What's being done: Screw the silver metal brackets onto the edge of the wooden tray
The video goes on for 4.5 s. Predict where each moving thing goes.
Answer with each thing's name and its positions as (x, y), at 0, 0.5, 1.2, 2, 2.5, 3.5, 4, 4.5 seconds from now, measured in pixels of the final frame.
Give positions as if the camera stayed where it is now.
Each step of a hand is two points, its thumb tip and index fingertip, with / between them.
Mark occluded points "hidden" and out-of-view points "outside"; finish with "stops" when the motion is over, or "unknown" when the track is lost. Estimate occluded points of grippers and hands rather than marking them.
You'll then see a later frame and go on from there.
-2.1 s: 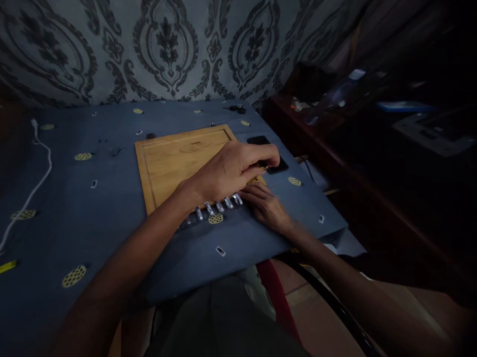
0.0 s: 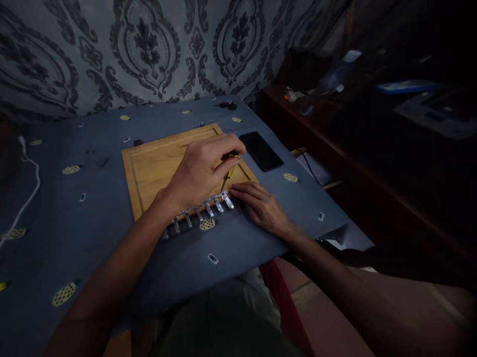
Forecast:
yellow and black screwdriver: (230, 170) (235, 171) (235, 172) (234, 171) (233, 172) (236, 170) (236, 169) (240, 167)
left hand: (236, 157)/(245, 160) (241, 160)/(250, 161) (243, 162)/(253, 160) (243, 161)/(246, 164) (239, 161)/(244, 163) (243, 157)/(248, 161) (243, 163)/(248, 165) (244, 164)/(245, 166)

